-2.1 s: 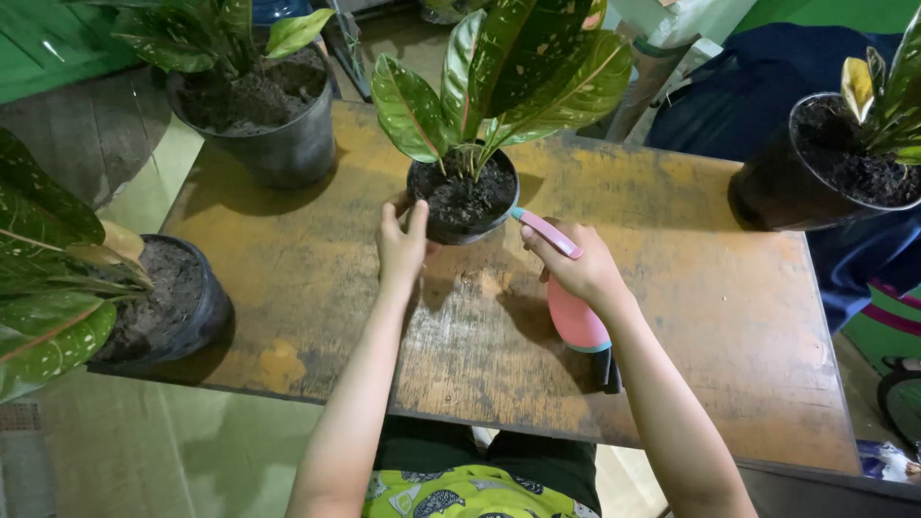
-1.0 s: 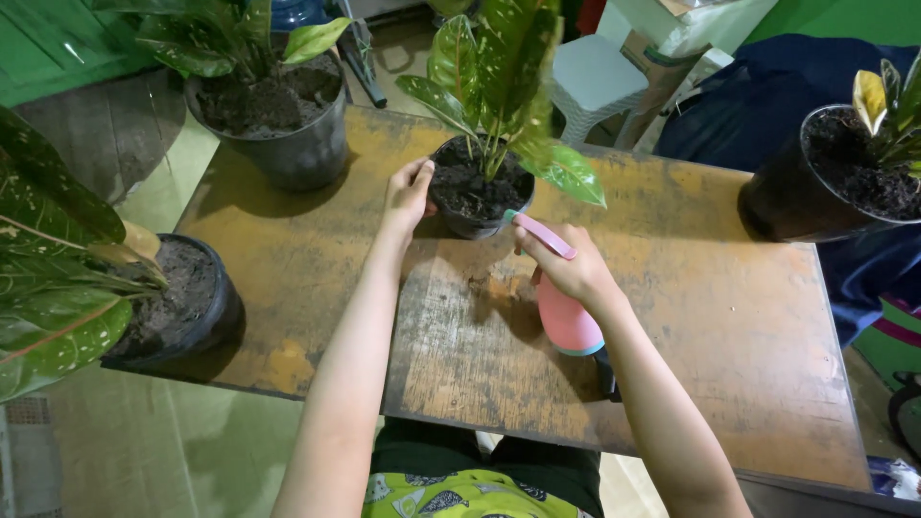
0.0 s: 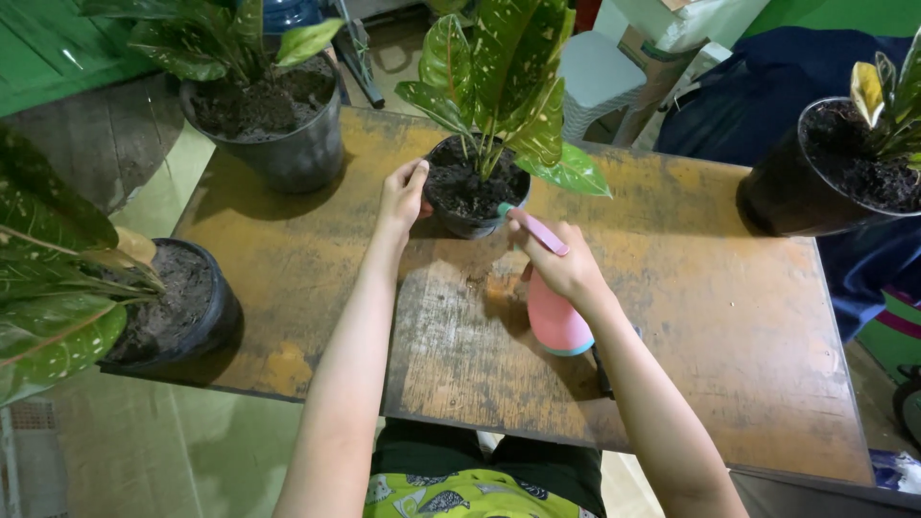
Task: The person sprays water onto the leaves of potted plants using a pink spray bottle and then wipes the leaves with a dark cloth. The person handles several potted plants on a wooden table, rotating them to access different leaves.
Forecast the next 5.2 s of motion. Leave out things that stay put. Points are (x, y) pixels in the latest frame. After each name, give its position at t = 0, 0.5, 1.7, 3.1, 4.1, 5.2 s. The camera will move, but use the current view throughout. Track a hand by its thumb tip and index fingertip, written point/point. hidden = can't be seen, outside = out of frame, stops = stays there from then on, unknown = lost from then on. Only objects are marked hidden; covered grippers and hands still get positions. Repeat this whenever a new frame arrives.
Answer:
left hand: (424, 164)/(422, 163) (425, 165)/(426, 165) (459, 161)/(410, 161) (464, 171)/(414, 166) (426, 163)/(422, 160) (428, 166)/(426, 162)
right hand: (504, 231)/(502, 246) (498, 236)/(498, 253) (514, 228)/(511, 246) (518, 229)/(521, 259) (533, 222)/(535, 247) (499, 250)/(510, 280)

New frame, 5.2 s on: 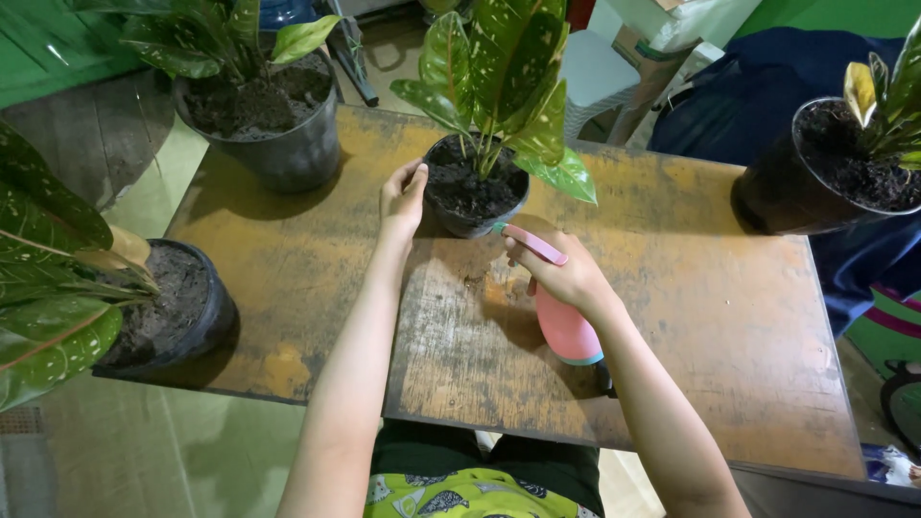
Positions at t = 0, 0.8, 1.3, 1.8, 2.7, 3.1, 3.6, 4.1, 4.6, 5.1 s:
pink spray bottle: (561, 308) (563, 308) (565, 304) (570, 307) (517, 284) (511, 275) (511, 276) (562, 239) (544, 219) (543, 223)
left hand: (424, 165)/(421, 161) (424, 164)/(421, 163) (426, 168)/(424, 164) (418, 188)/(404, 187) (411, 137)/(399, 109) (415, 137)/(406, 108) (414, 133)/(402, 103) (465, 45)/(445, 34) (455, 60)/(454, 46) (442, 60)/(447, 41)
right hand: (497, 250)/(508, 279) (504, 250)/(513, 271) (521, 239)/(523, 258) (534, 242)/(536, 242) (474, 198)/(485, 231) (483, 191)/(479, 214) (478, 189)/(471, 213) (529, 115)/(517, 144) (487, 104)/(496, 131) (489, 106)/(499, 142)

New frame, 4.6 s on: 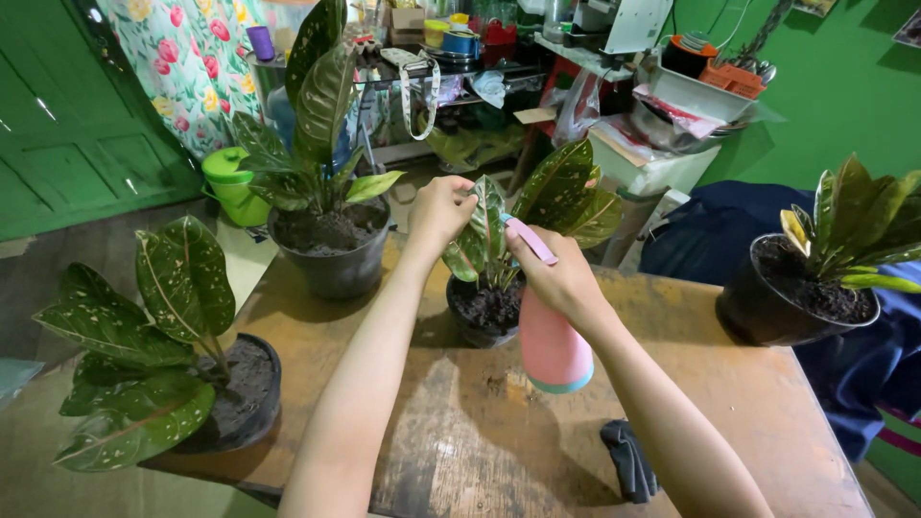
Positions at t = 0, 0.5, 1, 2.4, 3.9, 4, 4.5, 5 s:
pink spray bottle: (551, 321) (551, 324) (574, 326) (596, 336) (619, 331) (624, 329) (620, 334) (597, 326)
left hand: (475, 203)/(474, 192) (467, 202)/(469, 190) (506, 171)/(503, 155) (537, 177)/(528, 152) (537, 287)/(531, 252) (556, 248)/(545, 226) (566, 157)/(565, 148) (538, 171)/(562, 176)
right hand: (506, 236)/(511, 254) (508, 237)/(513, 262) (548, 238)/(548, 270) (566, 239)/(567, 274) (579, 252)/(559, 264) (593, 247)/(571, 248) (599, 252)/(574, 255) (579, 240)/(565, 263)

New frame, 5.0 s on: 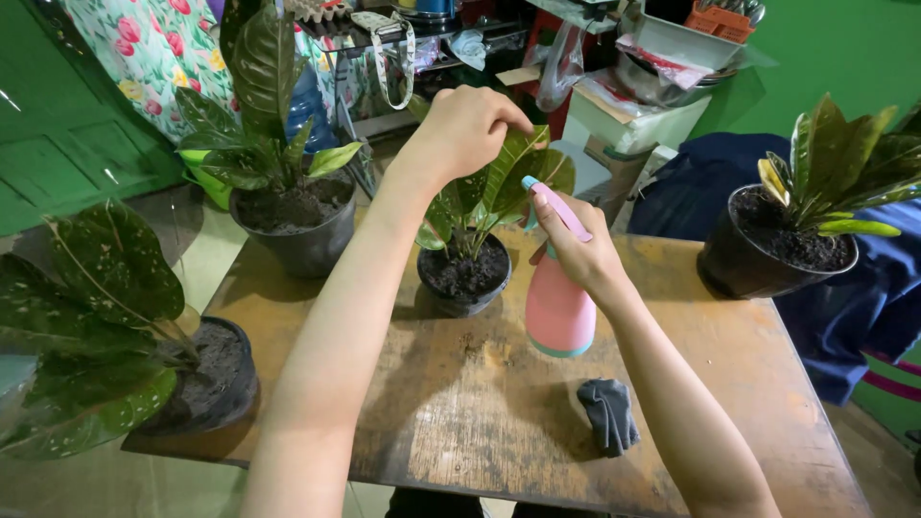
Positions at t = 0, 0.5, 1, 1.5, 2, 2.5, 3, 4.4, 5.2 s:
pink spray bottle: (560, 285) (558, 282) (560, 283) (590, 294) (576, 315) (575, 311) (582, 302) (556, 302) (559, 343)
left hand: (495, 127)/(521, 132) (499, 123)/(517, 123) (497, 122)/(513, 122) (414, 145)/(422, 126) (420, 272)/(409, 256) (422, 236)/(431, 222) (355, 196)/(353, 185) (458, 170)/(460, 170) (392, 214)/(404, 207)
right hand: (536, 198)/(527, 223) (543, 187)/(535, 215) (543, 188)/(536, 217) (575, 213)/(558, 219) (562, 238)/(552, 257) (557, 237)/(545, 253) (558, 233)/(543, 247) (520, 217)/(532, 257) (517, 265)/(526, 298)

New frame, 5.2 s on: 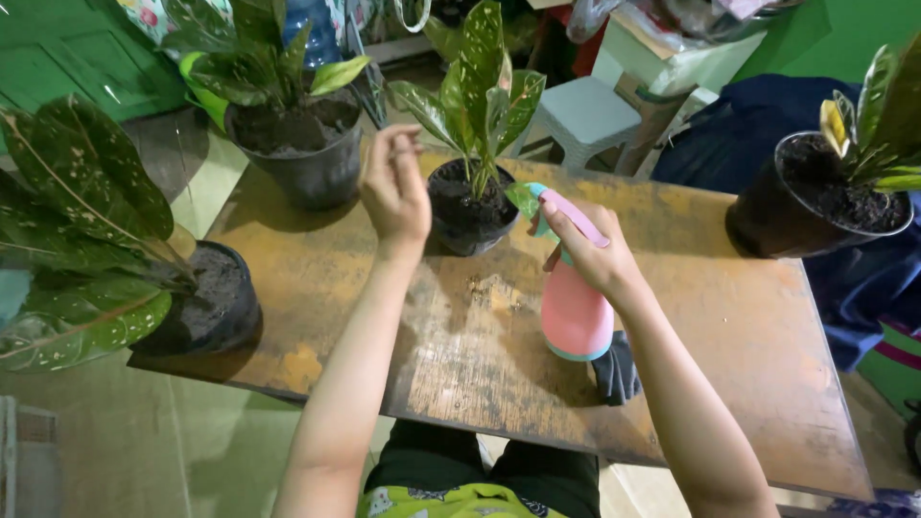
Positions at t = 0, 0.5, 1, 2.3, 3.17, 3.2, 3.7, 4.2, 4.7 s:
small black pot with speckled-leaf plant: (472, 201) (474, 201) (474, 202) (473, 200) (473, 200) (473, 200) (475, 198) (547, 178) (740, 163)
pink spray bottle: (576, 292) (565, 316) (554, 318) (562, 300) stops
left hand: (407, 139)/(421, 133) (429, 194)/(425, 187) (431, 197)/(428, 184) (539, 276)/(546, 274) (408, 191)/(418, 183) (409, 190)/(420, 183) (418, 170)/(422, 175) (496, 143)/(511, 142) (735, 68)/(707, 88)
right hand: (540, 204)/(547, 241) (520, 239)/(521, 255) (501, 242)/(508, 262) (576, 256)/(562, 242) (577, 190)/(557, 201) (567, 191)/(553, 202) (517, 247)/(510, 230) (610, 188)/(593, 184) (790, 181)/(774, 196)

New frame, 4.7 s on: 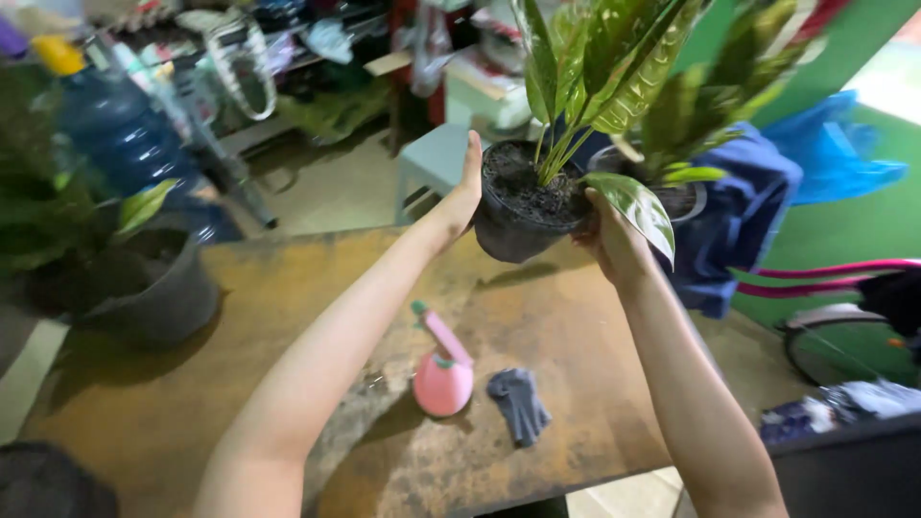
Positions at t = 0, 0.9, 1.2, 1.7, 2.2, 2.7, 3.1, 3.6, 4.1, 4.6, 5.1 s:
small black pot with speckled-leaf plant: (532, 194) (716, 266) (699, 274) (686, 274) (682, 274) (682, 275) (682, 275) (682, 275) (682, 275) (682, 275) hidden
left hand: (475, 126)/(481, 136) (689, 189)/(711, 202) (672, 212)/(693, 220) (655, 219)/(675, 224) (642, 228)/(670, 230) (629, 250)/(631, 256) (619, 272)/(622, 273) (578, 177)/(592, 187) (266, 168)/(275, 160) outside outside
right hand: (590, 190)/(585, 206) (775, 272)/(769, 275) (757, 283)/(752, 287) (737, 259)/(732, 263) (738, 272)/(732, 273) (749, 322)/(739, 319) (728, 325)/(711, 340) (638, 262)/(623, 265) (433, 219)/(421, 225) (132, 321)/(122, 310) (16, 408)/(24, 398)

